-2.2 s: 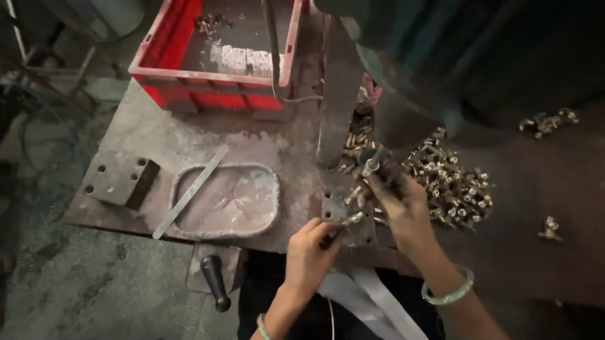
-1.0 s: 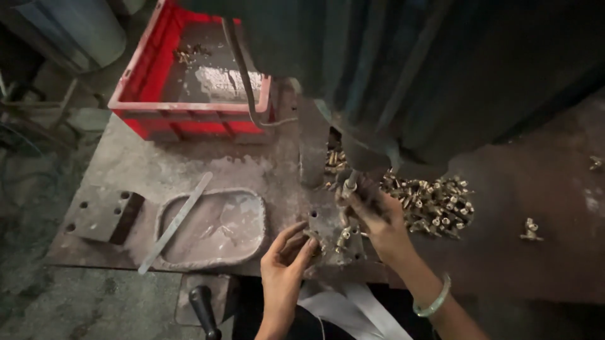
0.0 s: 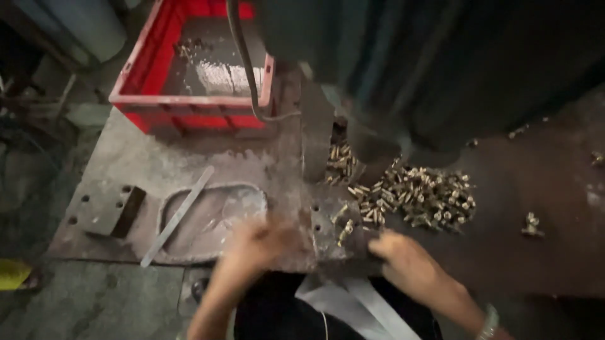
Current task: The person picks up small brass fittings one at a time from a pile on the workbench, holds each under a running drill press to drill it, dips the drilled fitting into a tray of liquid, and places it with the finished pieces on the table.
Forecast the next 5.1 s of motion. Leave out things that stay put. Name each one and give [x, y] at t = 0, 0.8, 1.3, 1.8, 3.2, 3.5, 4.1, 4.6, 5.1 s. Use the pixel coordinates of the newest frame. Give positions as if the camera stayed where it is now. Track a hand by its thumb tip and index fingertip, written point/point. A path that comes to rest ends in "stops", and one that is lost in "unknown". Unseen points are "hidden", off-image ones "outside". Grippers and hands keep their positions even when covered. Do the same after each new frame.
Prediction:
small brass fitting: [347, 197] [349, 181] [344, 191] [350, 180] [350, 183] [352, 187] [352, 186] [353, 183] [356, 181]
small brass fitting: hidden hidden [379, 231] [381, 243] [332, 248] [245, 232] [299, 260] [319, 252] [331, 231]
left hand: [288, 237]/[290, 236] [328, 211]/[326, 198] [384, 241]/[383, 231] [373, 248]/[377, 234] [336, 277]/[342, 266] [245, 238]/[248, 231] [309, 259]/[306, 251] [330, 255]/[326, 247] [335, 237]/[333, 227]
right hand: [377, 268]/[366, 257] [356, 194]/[352, 195] [354, 198]/[346, 193] [360, 192]/[347, 184] [357, 201]/[352, 189] [355, 206]/[348, 195] [353, 199]/[346, 191] [355, 197]/[349, 189] [359, 193]/[349, 190]

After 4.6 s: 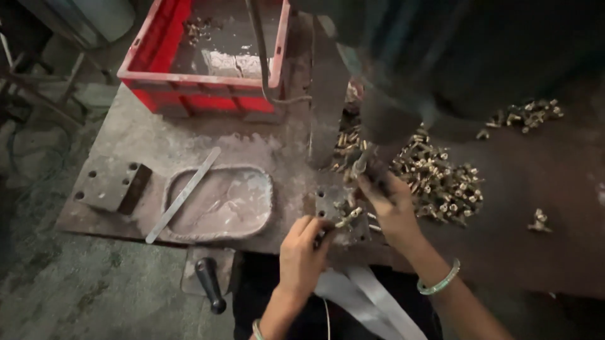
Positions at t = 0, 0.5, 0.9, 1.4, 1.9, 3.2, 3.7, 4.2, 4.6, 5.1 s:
small brass fitting: [360, 165] [364, 163] [361, 166] [359, 164] [352, 208] hidden hidden hidden hidden hidden
small brass fitting: [322, 234] [336, 213] [331, 194] [339, 175] [335, 215] [346, 177] [347, 171] [356, 164] [358, 169] [356, 165]
small brass fitting: hidden hidden hidden hidden hidden hidden [347, 210] [317, 247] [253, 213] [304, 238]
left hand: [333, 237]/[329, 230] [339, 219]/[338, 209] [334, 204]/[330, 189] [334, 182]/[313, 148] [343, 214]/[333, 196] [407, 218]/[418, 190] [356, 235]/[360, 223] [323, 251]/[325, 236] [254, 219]/[257, 210] [314, 241]/[315, 232]
right hand: [362, 179]/[357, 171] [367, 175]/[356, 172] [364, 180]/[355, 175] [363, 184]/[357, 171] [366, 238]/[361, 222] [353, 187]/[348, 176] [357, 179]/[346, 167] [359, 178]/[351, 173] [359, 186]/[351, 179] [357, 179]/[350, 172]

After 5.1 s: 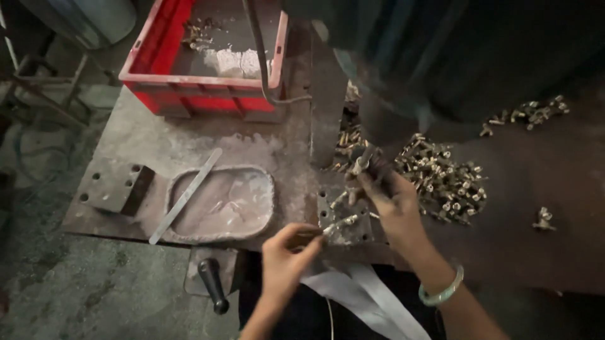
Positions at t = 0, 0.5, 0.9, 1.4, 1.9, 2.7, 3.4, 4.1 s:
small brass fitting: [310, 237] [318, 241] [324, 221] [336, 200] [335, 182] [355, 173] [370, 167] [354, 169]
left hand: [320, 240]/[321, 231] [329, 242]/[325, 230] [333, 225]/[329, 217] [336, 212]/[331, 195] [329, 200]/[315, 170] [298, 231]/[306, 222] [368, 180]/[365, 157] [410, 208]/[415, 198]
right hand: [363, 178]/[356, 171] [362, 177]/[354, 171] [363, 179]/[356, 169] [366, 176]/[358, 166] [367, 182]/[363, 170] [388, 246]/[383, 235] [370, 190]/[368, 173] [348, 178]/[363, 165]

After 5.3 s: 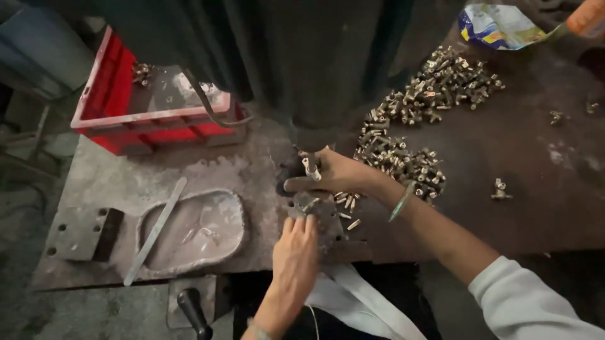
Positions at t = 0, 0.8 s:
small brass fitting: [304, 215] [221, 238]
left hand: [316, 245]/[314, 219] [222, 241]/[222, 235]
right hand: [288, 189]/[308, 196] [287, 169]/[287, 171]

